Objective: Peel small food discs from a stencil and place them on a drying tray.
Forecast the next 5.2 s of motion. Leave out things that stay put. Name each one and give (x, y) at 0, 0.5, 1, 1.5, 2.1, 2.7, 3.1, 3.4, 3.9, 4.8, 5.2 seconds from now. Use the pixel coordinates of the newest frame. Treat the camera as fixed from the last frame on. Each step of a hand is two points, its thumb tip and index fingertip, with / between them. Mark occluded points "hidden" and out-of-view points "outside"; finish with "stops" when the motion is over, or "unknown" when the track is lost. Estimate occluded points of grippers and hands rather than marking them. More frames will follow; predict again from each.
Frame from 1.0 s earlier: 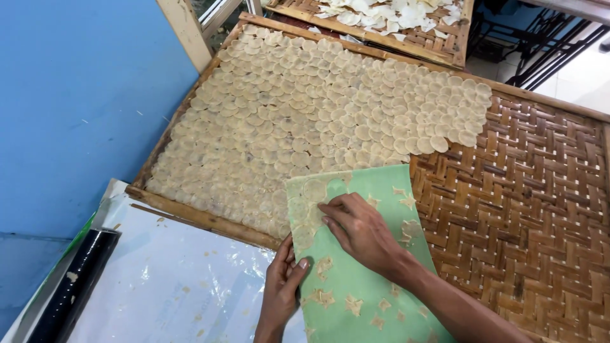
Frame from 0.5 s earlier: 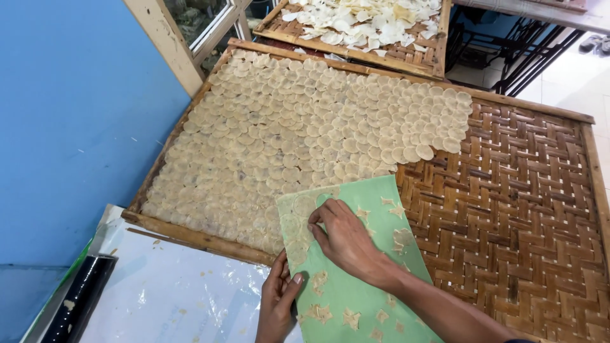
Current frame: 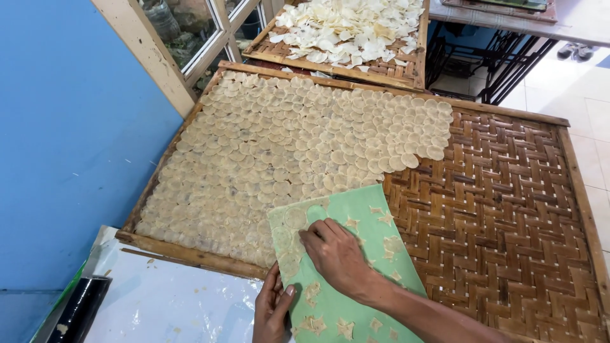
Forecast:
thin beige food disc: (301, 239) (304, 240) (304, 243) (382, 201) (429, 155) (435, 151) stops
thin beige food disc: (295, 219) (295, 219) (295, 219) (295, 219) (295, 219) (295, 219) (296, 218) (297, 219) (302, 226) (430, 166) (428, 163)
right hand: (306, 241)/(304, 234) (306, 240)/(308, 239) (306, 248)/(304, 244) (387, 202)/(385, 195) (424, 162)/(428, 150) (304, 231)/(298, 212) (300, 216)/(302, 212) (299, 220)/(300, 206) (309, 223)/(308, 218) (436, 166)/(440, 163) (425, 182)/(432, 169)

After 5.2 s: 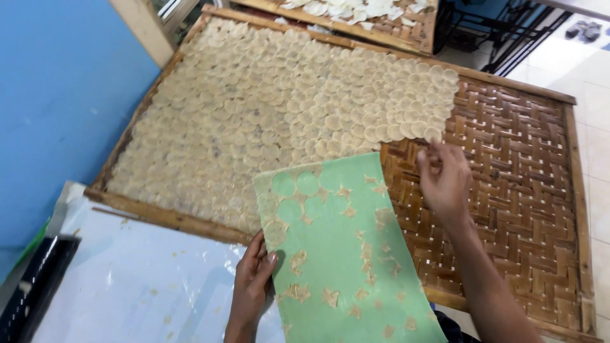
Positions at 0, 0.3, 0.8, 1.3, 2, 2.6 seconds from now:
thin beige food disc: (275, 232) (275, 232) (275, 232) (271, 227) (272, 236) (384, 170)
left hand: (274, 259)/(272, 229) (262, 247)/(272, 224) (261, 245)/(266, 221) (262, 246)/(264, 222) (265, 247)/(269, 221) (262, 252)/(270, 228)
right hand: (423, 154)/(430, 142) (313, 241)/(309, 222) (285, 215)/(281, 211) (273, 235)/(274, 223) (279, 244)/(274, 235) (388, 168)/(389, 163)

